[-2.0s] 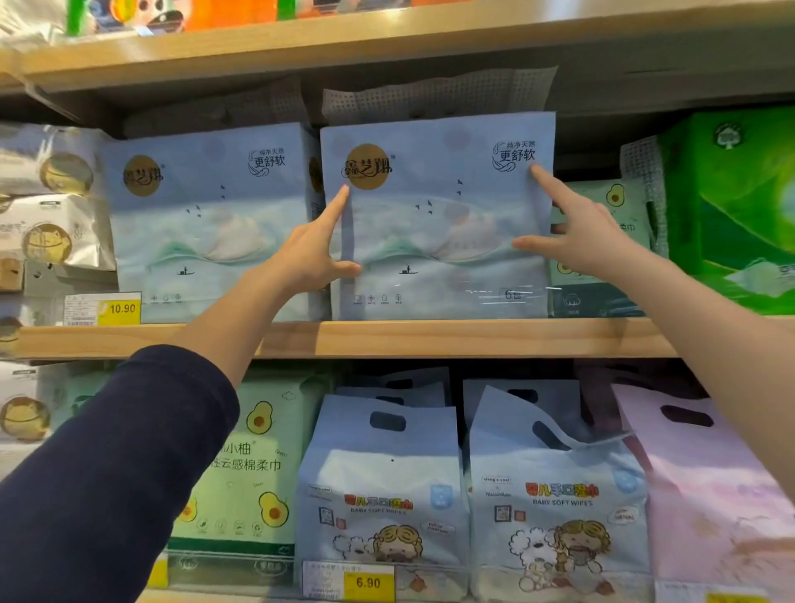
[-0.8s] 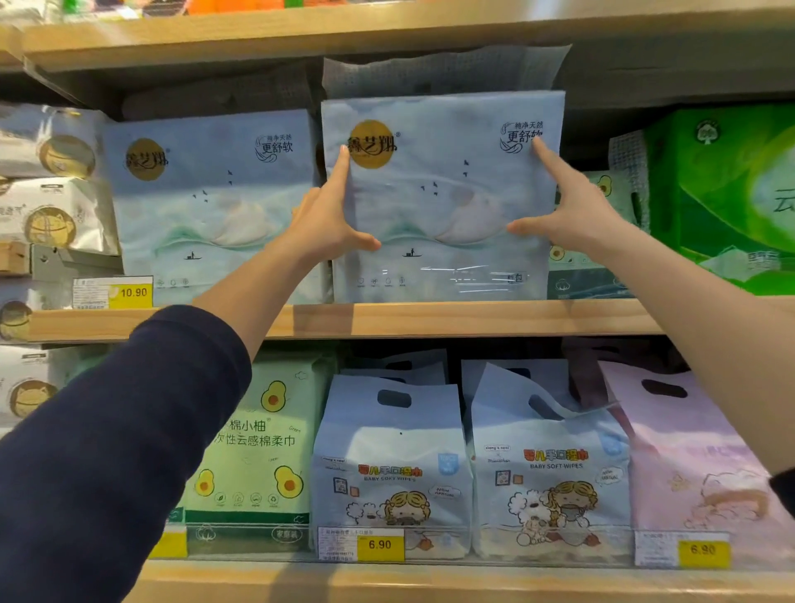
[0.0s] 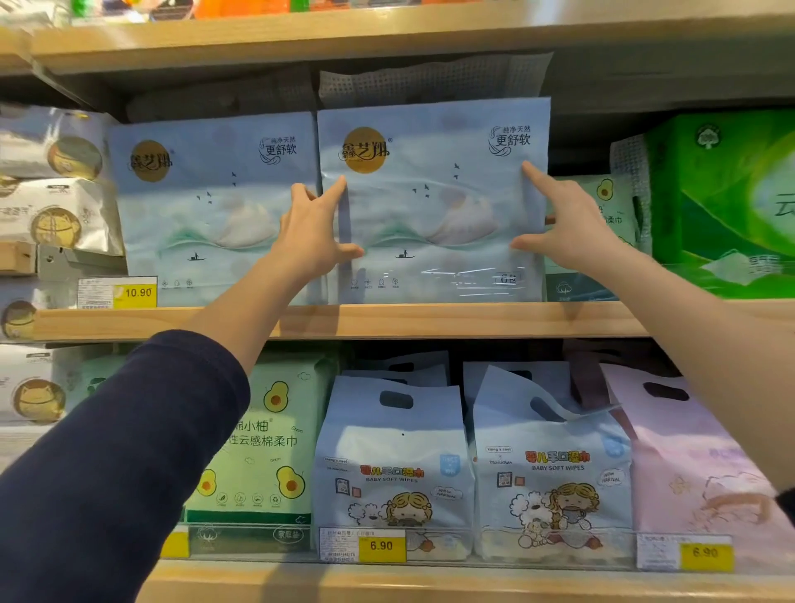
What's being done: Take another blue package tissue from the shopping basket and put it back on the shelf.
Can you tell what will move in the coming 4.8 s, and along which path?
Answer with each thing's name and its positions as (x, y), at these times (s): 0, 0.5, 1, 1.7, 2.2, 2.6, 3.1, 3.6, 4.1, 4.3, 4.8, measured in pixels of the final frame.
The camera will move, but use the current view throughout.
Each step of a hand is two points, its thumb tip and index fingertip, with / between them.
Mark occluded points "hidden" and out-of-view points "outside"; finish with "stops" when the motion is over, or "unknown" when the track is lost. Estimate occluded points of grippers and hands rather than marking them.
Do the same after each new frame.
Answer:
light blue tissue package: (437, 205) (434, 199) (435, 205) (448, 220) (444, 215) (440, 211) (439, 211) (438, 217) (434, 215) (434, 215) (427, 217)
left hand: (366, 249)/(343, 177) (365, 253)/(342, 163) (368, 266)/(356, 166) (376, 270)/(366, 177) (373, 257)/(364, 170) (372, 259)/(356, 163) (384, 250)/(352, 157) (383, 256)/(361, 189) (369, 249)/(355, 209) (363, 241)/(342, 150) (329, 241)/(305, 153)
right hand: (508, 240)/(526, 158) (512, 241)/(532, 154) (509, 258)/(527, 156) (506, 261)/(518, 167) (505, 251)/(522, 161) (509, 255)/(526, 163) (499, 244)/(519, 154) (495, 259)/(510, 175) stops

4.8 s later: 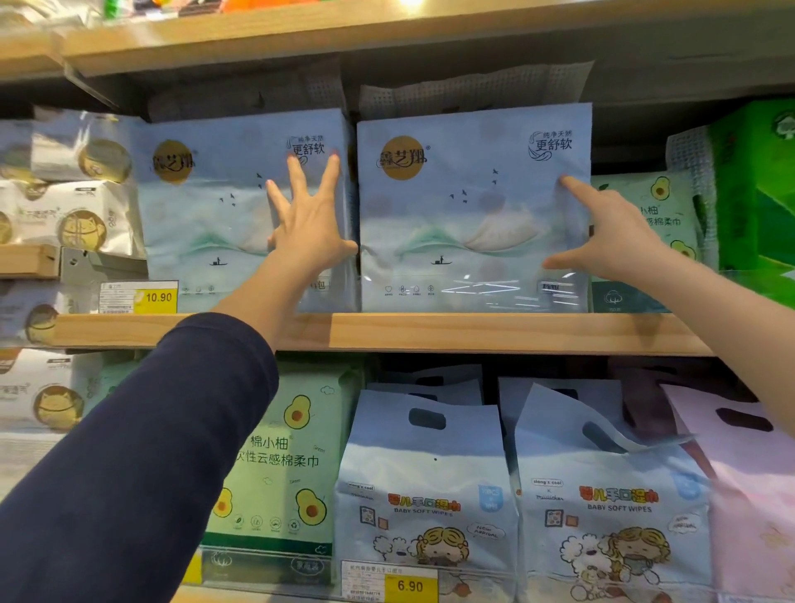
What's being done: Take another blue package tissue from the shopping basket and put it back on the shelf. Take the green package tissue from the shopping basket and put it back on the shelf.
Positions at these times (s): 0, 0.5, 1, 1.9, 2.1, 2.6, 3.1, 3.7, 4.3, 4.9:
left hand: (356, 244)/(332, 151) (354, 241)/(329, 159) (353, 244)/(323, 158) (364, 245)/(332, 159) (355, 241)/(322, 162) (348, 352)/(323, 250) outside unknown
right hand: (539, 263)/(562, 173) (543, 263)/(556, 171) (542, 257)/(559, 164) (553, 254)/(579, 157) (567, 248)/(594, 156) (638, 377)/(650, 262) unknown

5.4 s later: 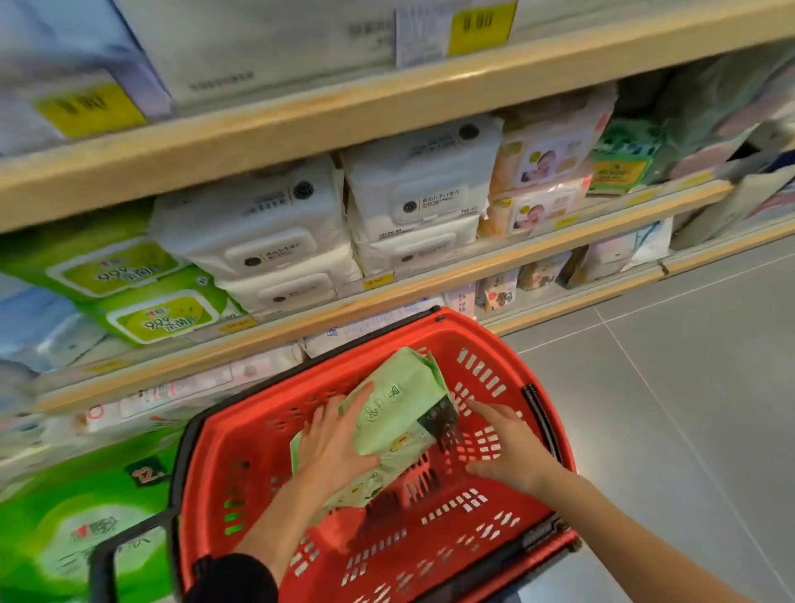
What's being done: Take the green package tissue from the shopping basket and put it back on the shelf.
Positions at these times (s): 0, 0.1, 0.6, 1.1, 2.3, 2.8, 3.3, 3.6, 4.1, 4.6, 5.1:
left hand: (380, 455)/(368, 378) (373, 448)/(353, 357) unknown

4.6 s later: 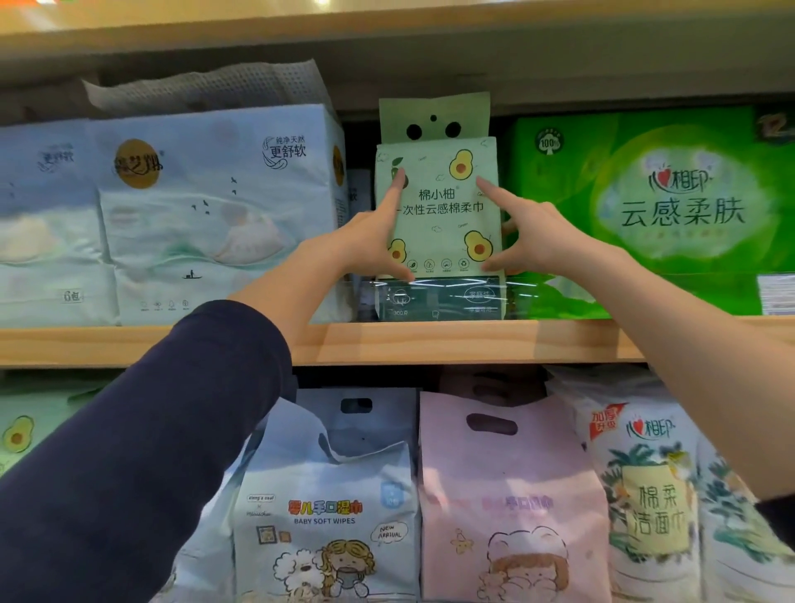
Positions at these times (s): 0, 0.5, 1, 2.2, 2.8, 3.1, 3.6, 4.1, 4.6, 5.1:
light blue tissue package: (217, 218) (217, 218) (217, 218) outside outside outside (90, 177) (215, 115) (242, 183) (274, 226)
left hand: (417, 276)/(402, 169) (401, 274)/(379, 192) (334, 331)/(323, 238) unknown
right hand: (481, 269)/(478, 173) (485, 272)/(491, 186) (505, 321)/(522, 223) unknown

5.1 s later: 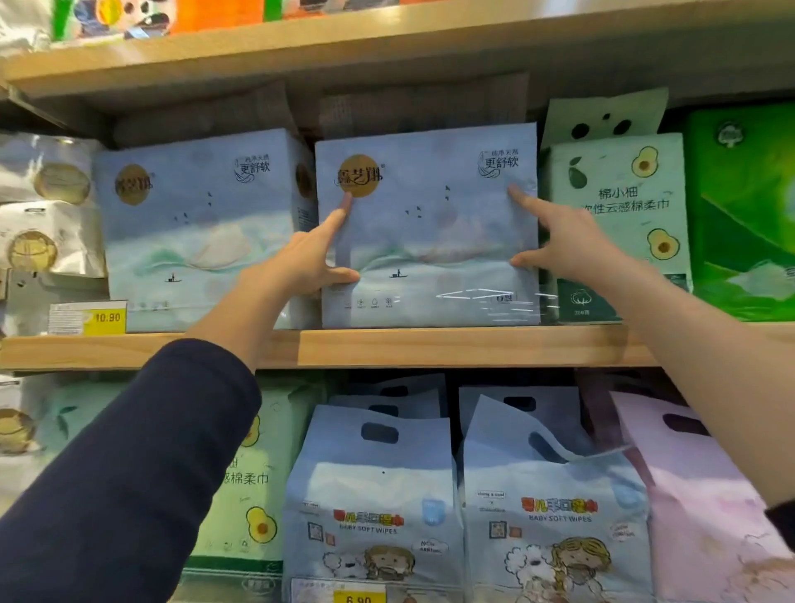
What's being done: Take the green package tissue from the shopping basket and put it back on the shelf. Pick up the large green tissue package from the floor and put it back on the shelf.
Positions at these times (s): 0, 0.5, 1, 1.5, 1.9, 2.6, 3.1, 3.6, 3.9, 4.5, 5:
light blue tissue package: (429, 228) (427, 227) (429, 224) (429, 223) (428, 223) (428, 232) (422, 244) stops
left hand: (359, 273)/(349, 191) (363, 269)/(343, 185) (357, 267)/(337, 178) (366, 277)/(330, 180) (368, 282)/(333, 195) (365, 265)/(335, 210) (339, 270)/(312, 205) outside/(279, 473) outside unknown
right hand: (510, 259)/(513, 182) (506, 258)/(520, 175) (514, 250)/(530, 167) (506, 270)/(524, 170) (500, 267)/(524, 177) (505, 264)/(519, 210) (509, 271)/(532, 211) outside/(640, 521) outside unknown

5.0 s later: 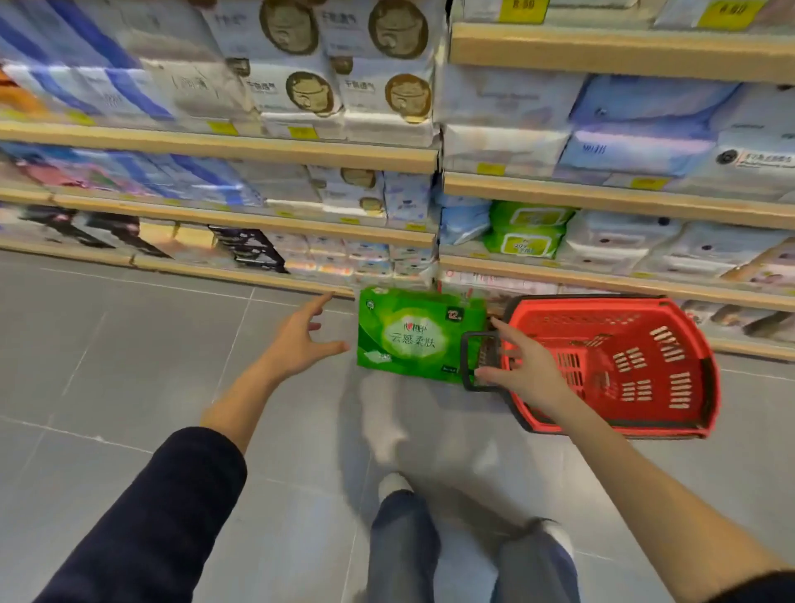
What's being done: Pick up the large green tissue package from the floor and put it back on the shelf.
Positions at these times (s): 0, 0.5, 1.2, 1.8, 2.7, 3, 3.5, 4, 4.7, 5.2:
large bright green tissue package: (420, 334) (420, 334) (417, 334) (405, 341) (300, 238) outside hidden hidden hidden hidden
left hand: (348, 342)/(331, 290) (354, 335)/(346, 300) (379, 347)/(362, 311) (369, 359)/(352, 318) (227, 288)/(156, 188) (147, 103)/outside unknown
right hand: (476, 373)/(490, 318) (421, 351)/(438, 318) (446, 357)/(467, 328) (438, 359)/(456, 330) (384, 275)/(429, 207) (494, 103)/outside unknown

